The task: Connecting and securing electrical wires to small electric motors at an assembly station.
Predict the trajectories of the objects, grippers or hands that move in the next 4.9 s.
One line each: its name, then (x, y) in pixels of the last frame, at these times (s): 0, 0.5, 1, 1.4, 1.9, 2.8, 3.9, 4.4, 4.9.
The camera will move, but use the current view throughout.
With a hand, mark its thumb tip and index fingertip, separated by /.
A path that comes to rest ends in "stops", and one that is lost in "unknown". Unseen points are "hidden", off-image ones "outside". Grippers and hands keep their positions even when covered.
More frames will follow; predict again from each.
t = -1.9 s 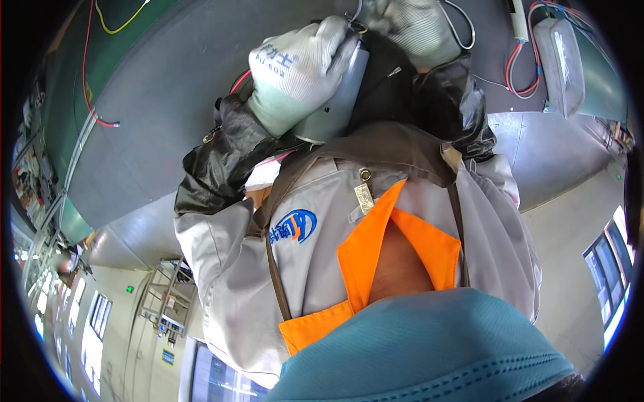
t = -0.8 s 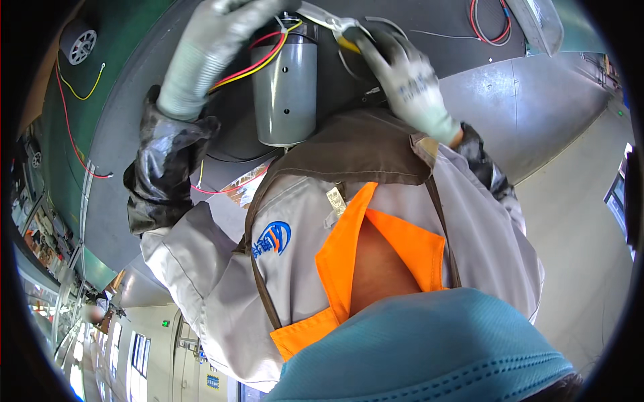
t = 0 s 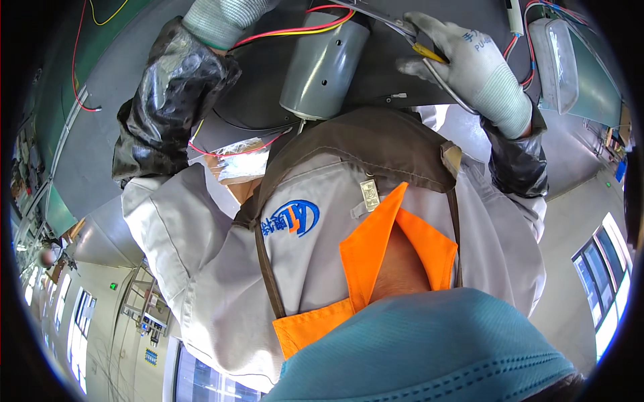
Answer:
yellow-handled scissors: (413, 38) (415, 5) stops
red and white test probe: (514, 15) (514, 15) (514, 15) (514, 15) (514, 15) (514, 15) outside outside outside
blue test lead with clip: hidden hidden hidden hidden (519, 47) outside hidden hidden hidden
left hand: outside (296, 86)/(279, 20) outside (226, 109)/(239, 106) outside outside (302, 0)/outside outside (120, 96)/(107, 102)
right hand: (404, 65)/(407, 12) (369, 59)/(377, 59) outside (539, 4)/outside (394, 23)/(373, 10) outside outside (425, 31)/outside outside

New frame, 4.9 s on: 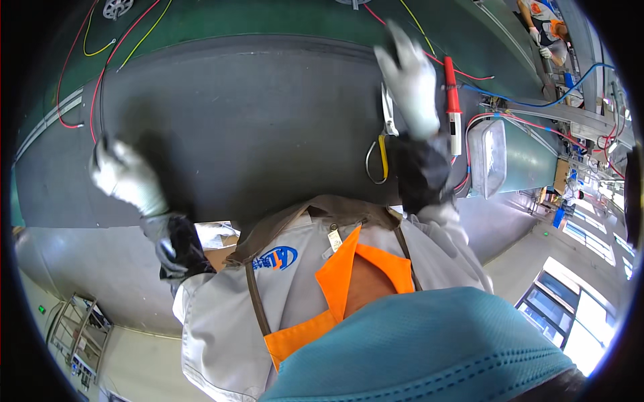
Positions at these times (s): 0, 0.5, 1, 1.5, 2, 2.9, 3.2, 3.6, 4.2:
gray motor with wires: outside outside hidden hidden hidden (293, 135) (278, 130) (281, 136) (301, 165)
white zip tie: (425, 187) (425, 187) (425, 187) (425, 187) (425, 187) (425, 187) (425, 187) (416, 191) (316, 163)
left hand: (123, 131)/(108, 129) (219, 92)/(208, 72) (302, 26)/(305, 15) (293, 14)/outside (308, 13)/outside (256, 85)/(255, 118) (256, 80)/(232, 112) (271, 77)/(256, 103) (272, 123)/(274, 131)
right hand: (377, 50)/(387, 29) (390, 9)/outside (370, 12)/outside (332, 19)/outside (334, 20)/outside (206, 224)/(210, 209) (230, 240)/(222, 221) (429, 207)/(416, 204) (344, 173)/(345, 163)

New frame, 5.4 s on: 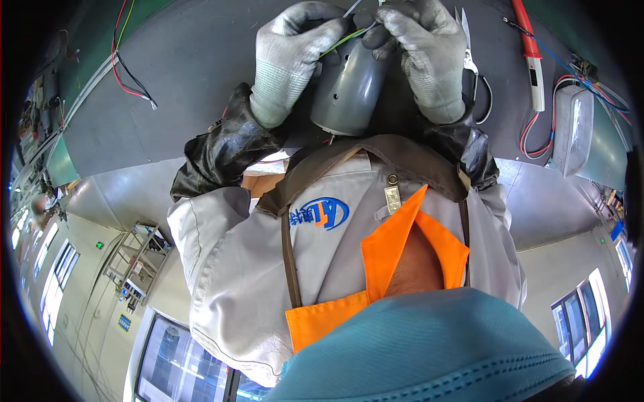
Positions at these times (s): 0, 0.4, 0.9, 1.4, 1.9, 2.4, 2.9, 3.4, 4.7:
gray motor with wires: (349, 86) (345, 75) (357, 90) (365, 93) (370, 93) (378, 92) (377, 103) (369, 94) hidden
yellow-handled scissors: (470, 66) (470, 66) (470, 66) (470, 66) (470, 66) (470, 66) (470, 66) (465, 74) (475, 92)
white zip tie: (354, 8) (358, 3) (371, 10) (396, 27) (392, 34) (393, 23) hidden hidden hidden
left hand: (338, 23)/(339, 21) (336, 19)/(338, 12) (355, 19)/(358, 12) (370, 20)/(375, 10) (355, 33)/outside (375, 43)/(376, 28) (375, 68)/(387, 51) (406, 33)/(412, 13) (226, 176)/(237, 141)
right hand: (382, 14)/outside outside (410, 15)/outside (402, 16)/outside (414, 19)/(409, 17) outside outside (449, 111)/(465, 83) (476, 96)/(480, 75)

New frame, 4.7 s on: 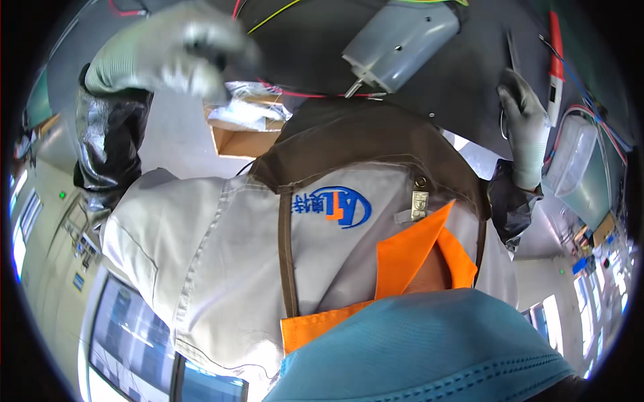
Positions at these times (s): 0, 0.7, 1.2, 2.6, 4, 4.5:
yellow-handled scissors: (511, 75) (542, 109) stops
red and white test probe: (556, 68) (556, 68) (556, 68) (567, 78) (575, 104) (575, 104)
blue test lead with clip: (569, 72) (569, 72) (550, 20) (532, 69) (566, 104) (605, 81)
right hand: (499, 86)/(506, 69) outside (509, 52)/(498, 39) (529, 70)/(556, 58) (513, 88)/(548, 65) (489, 56)/(489, 40)

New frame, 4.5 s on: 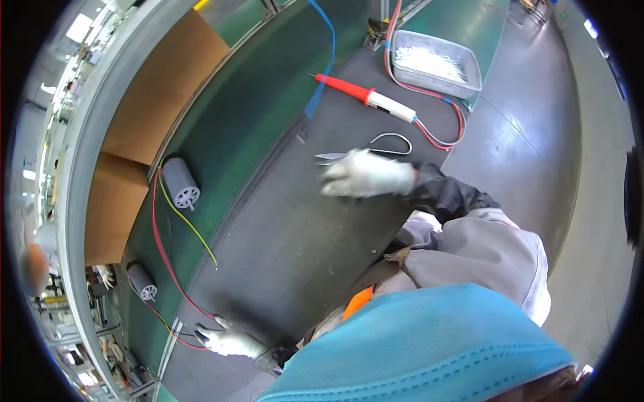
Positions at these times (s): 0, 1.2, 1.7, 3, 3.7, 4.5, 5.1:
left hand: (214, 308)/(198, 314) (283, 179)/(276, 168) (317, 162)/(311, 155) (297, 144)/(298, 142) (323, 157)/(316, 149) (308, 150)/(301, 131) (304, 147)/(304, 134)
right hand: (331, 197)/(324, 186) (256, 154)/(249, 157) (272, 104)/(262, 100) (250, 97)/(241, 97) (247, 120)/(248, 119) (262, 121)/(264, 121) (264, 124)/(264, 121)

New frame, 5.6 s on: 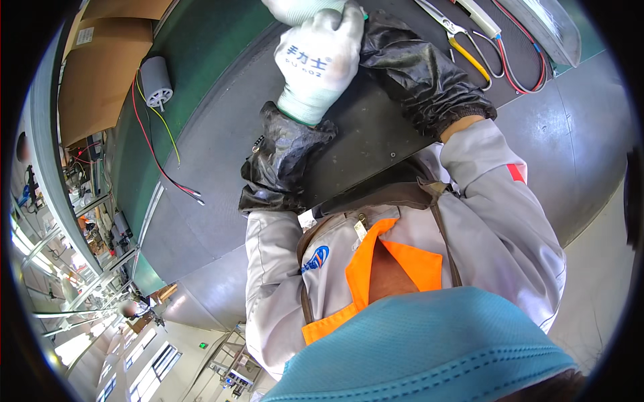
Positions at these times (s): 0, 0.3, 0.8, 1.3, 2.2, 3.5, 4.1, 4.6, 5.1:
left hand: (354, 22)/(352, 10) (369, 23)/(366, 15) (362, 2)/outside (378, 12)/(371, 2) (354, 30)/(364, 20) (369, 34)/(380, 22) (372, 33)/(383, 23) stops
right hand: (276, 1)/outside outside outside outside outside outside outside outside outside

